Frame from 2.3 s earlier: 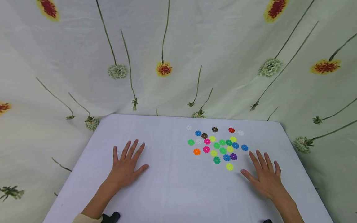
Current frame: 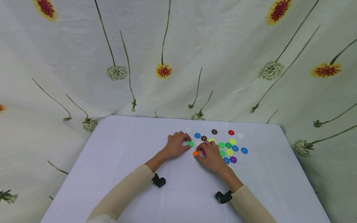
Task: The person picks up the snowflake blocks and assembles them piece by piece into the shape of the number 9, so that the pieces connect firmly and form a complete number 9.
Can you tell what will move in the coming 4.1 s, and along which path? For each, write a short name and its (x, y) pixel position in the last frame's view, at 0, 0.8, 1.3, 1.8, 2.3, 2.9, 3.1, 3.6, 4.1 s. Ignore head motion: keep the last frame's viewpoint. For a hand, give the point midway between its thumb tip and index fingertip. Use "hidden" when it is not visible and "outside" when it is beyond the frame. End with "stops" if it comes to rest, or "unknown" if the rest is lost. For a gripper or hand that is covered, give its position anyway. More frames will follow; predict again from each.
light green snowflake block: (191, 144) (187, 146) (183, 150) (179, 155) (179, 159) stops
orange snowflake block: (196, 154) (197, 151) (196, 151) (192, 153) (185, 155) (183, 157) stops
left hand: (183, 144) (179, 144) (175, 148) (171, 154) (172, 157) (172, 159) (172, 160) (173, 159) (174, 158)
right hand: (189, 153) (189, 151) (190, 150) (186, 152) (179, 154) (177, 156) stops

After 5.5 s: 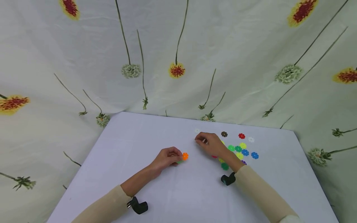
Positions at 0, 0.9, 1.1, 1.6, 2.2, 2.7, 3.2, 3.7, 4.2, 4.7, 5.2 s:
white snowflake block: (197, 131) (197, 131) (198, 130) (196, 131) (195, 133) (196, 137) (192, 144) (188, 149) (186, 151) stops
right hand: (189, 141) (191, 129) (191, 130) (191, 130) (190, 131) (191, 136) (187, 143) (182, 148) (182, 151) stops

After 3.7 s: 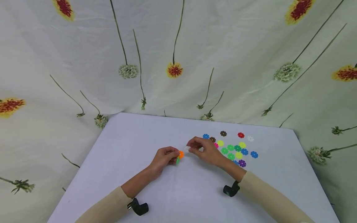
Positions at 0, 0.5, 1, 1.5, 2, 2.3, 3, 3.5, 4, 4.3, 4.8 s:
white snowflake block: (186, 149) (185, 151) (183, 152) (184, 154) stops
blue snowflake block: (206, 136) (206, 136) (206, 136) (206, 136) (206, 136) (206, 136) (205, 137) (205, 137) (203, 137) (199, 140) (194, 149)
right hand: (181, 148) (181, 151) (180, 153) (180, 153) (180, 153) (187, 146) (200, 136) (198, 136) (195, 136) (192, 138) (187, 146)

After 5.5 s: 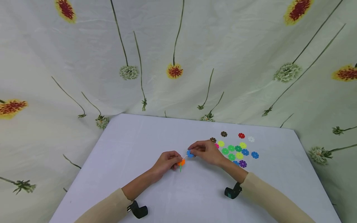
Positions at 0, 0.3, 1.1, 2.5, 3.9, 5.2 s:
light green snowflake block: (181, 168) (182, 170) (187, 172) (189, 180) stops
orange snowflake block: (182, 162) (183, 164) (186, 166) (185, 174) stops
white snowflake block: (186, 157) (186, 159) (188, 160) (186, 167) stops
blue snowflake block: (190, 154) (190, 155) (191, 156) (187, 162) stops
white snowflake block: hidden hidden hidden (208, 145) (202, 147) (193, 158)
right hand: (183, 150) (182, 151) (187, 152) (199, 147) (195, 145) (187, 157)

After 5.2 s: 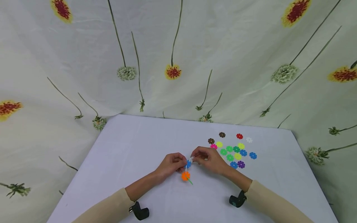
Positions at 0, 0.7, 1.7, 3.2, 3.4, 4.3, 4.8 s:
brown snowflake block: (211, 141) (211, 141) (211, 141) (209, 140) (209, 140) (198, 156) (195, 159)
right hand: (185, 158) (186, 160) (190, 157) (201, 140) (200, 140) (192, 153) (188, 156)

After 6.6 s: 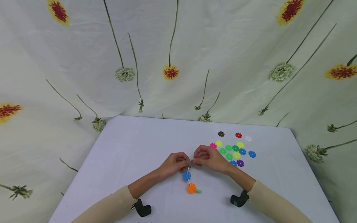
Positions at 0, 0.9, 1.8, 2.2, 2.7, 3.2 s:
pink snowflake block: hidden (212, 154) (201, 158) (195, 160) (192, 162) (192, 164)
right hand: (188, 158) (204, 154) (194, 156) (189, 159) (186, 161) (185, 164)

